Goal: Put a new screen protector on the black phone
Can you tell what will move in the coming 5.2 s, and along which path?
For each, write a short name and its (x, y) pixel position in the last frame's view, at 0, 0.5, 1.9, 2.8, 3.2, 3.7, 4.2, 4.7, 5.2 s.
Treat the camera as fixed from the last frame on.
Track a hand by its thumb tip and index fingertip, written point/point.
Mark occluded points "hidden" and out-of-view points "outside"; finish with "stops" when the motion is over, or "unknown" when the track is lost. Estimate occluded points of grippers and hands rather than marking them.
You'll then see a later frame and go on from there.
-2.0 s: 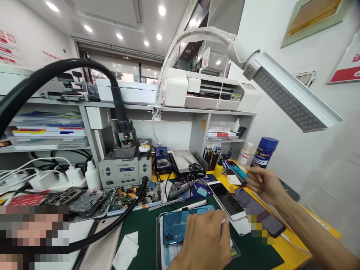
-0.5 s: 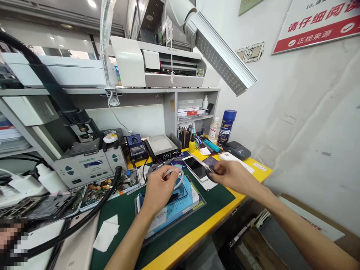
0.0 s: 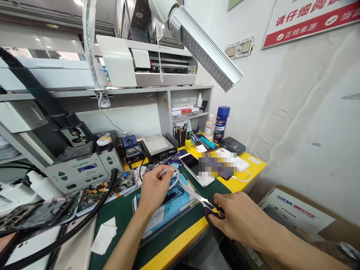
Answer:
phone with black screen and blue back: (172, 195) (172, 195) (172, 195) (170, 182) (169, 184) (171, 188) (154, 182) (159, 188) (162, 192)
thin roll of clear tape: (169, 178) (168, 178) hidden hidden (104, 241) stops
black-handled scissors: (204, 202) (199, 200) (203, 191) (200, 192) stops
right hand: (213, 211)/(221, 216) (209, 209)/(215, 212) (204, 194)/(207, 192) (184, 171)/(187, 184) (185, 176)/(189, 187) (181, 179)/(193, 188) (174, 187)/(183, 209) (181, 194)/(191, 217) unknown

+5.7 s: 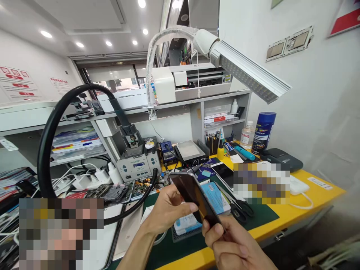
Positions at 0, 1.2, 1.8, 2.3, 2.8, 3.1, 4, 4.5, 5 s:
phone with black screen and blue back: (195, 199) (197, 204) (193, 206) (193, 206) (196, 208) (194, 208) (181, 191) (180, 190) (178, 187)
left hand: (198, 206)/(198, 192) (188, 189)/(190, 208) (186, 189)/(184, 209) (188, 191)/(185, 208) (189, 191)/(185, 209) (190, 191)/(185, 208) (174, 178)/(172, 195) (173, 178)/(175, 191) (168, 176)/(175, 181)
right hand: (212, 215)/(209, 224) (198, 225)/(202, 164) (193, 195)/(195, 174) (193, 177)/(203, 181) (200, 163)/(195, 165) (191, 184)/(191, 181) (182, 202)/(193, 212) (185, 216)/(192, 216) (185, 235)/(196, 230)

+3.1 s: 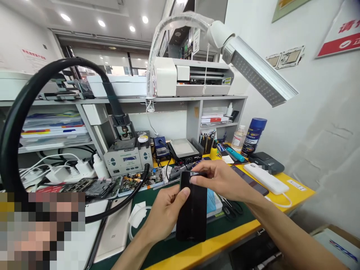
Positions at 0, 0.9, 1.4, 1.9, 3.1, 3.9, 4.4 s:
phone with black screen and blue back: (192, 205) (178, 188) (177, 186) (176, 184) (172, 185) (190, 198) (193, 201)
thin roll of clear tape: (139, 224) (139, 224) (139, 224) (139, 224) (139, 224) (149, 227) (147, 223)
left hand: (188, 187)/(182, 205) (172, 174)/(168, 192) (172, 173)/(171, 188) (166, 171)/(173, 177) (161, 180)/(157, 201) (158, 236)/(154, 240) (143, 240)/(144, 244)
right hand: (191, 180)/(189, 177) (178, 199)/(188, 209) (181, 213)/(188, 213) (181, 233)/(192, 227) (180, 217)/(183, 225) (200, 199)/(212, 214) (206, 206)/(228, 217)

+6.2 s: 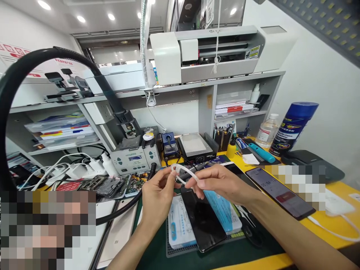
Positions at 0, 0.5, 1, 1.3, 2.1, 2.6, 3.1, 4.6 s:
thin roll of clear tape: (184, 175) (182, 179) (183, 181) (187, 181) (181, 177) (182, 172) (177, 173) (177, 176)
left hand: (177, 172)/(176, 170) (177, 174)/(176, 167) (179, 183)/(183, 169) (181, 189)/(191, 181) (184, 195)/(191, 190) (187, 196)/(192, 191) (186, 197)/(189, 190) (188, 195)/(196, 184)
right hand: (197, 184)/(185, 190) (191, 192)/(187, 205) (191, 187)/(190, 202) (197, 178)/(190, 171) (195, 184)/(191, 182) (196, 186)/(194, 180) (196, 187)/(193, 188) (202, 183)/(200, 190)

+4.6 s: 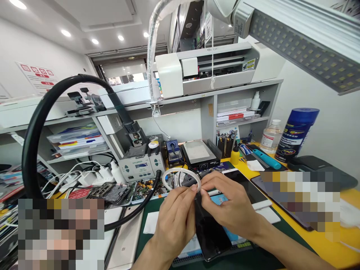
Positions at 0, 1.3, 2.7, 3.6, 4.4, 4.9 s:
thin roll of clear tape: (181, 182) (179, 180) (201, 257) hidden hidden hidden
left hand: (191, 202)/(198, 190) (192, 199)/(196, 187) (210, 249)/outside (215, 232)/(210, 250) stops
right hand: (205, 189)/(202, 196) (202, 187)/(197, 188) (241, 250)/(248, 262) (237, 245)/(240, 250) stops

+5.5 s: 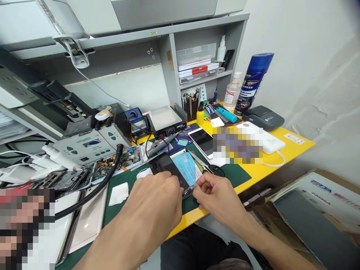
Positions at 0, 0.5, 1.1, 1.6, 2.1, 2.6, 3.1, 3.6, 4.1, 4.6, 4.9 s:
phone with black screen and blue back: (170, 171) (170, 171) (171, 172) (171, 170) (175, 182) (144, 174) (143, 169) (138, 191) (125, 201) (123, 207) (130, 211)
thin roll of clear tape: hidden hidden hidden hidden (174, 218) (159, 229) (146, 218) (148, 248) (158, 232) outside outside
left hand: (174, 187)/(169, 203) (175, 186)/(171, 199) (174, 187)/(172, 196) (172, 188)/(170, 199) (174, 202)/(173, 218) (149, 237)/(154, 208) (120, 195)/(131, 173) (110, 225)/(140, 196) (109, 256)/(140, 203) outside/(143, 217) outside/(151, 223)
right hand: (196, 190)/(198, 194) (197, 185)/(195, 193) (189, 187)/(187, 201) (185, 186)/(185, 203) (188, 192)/(191, 209) (156, 174)/(167, 187) (138, 178)/(153, 190) (158, 219)/(146, 210) (177, 219)/(159, 232) (162, 227)/(163, 248) (160, 202)/(178, 199)

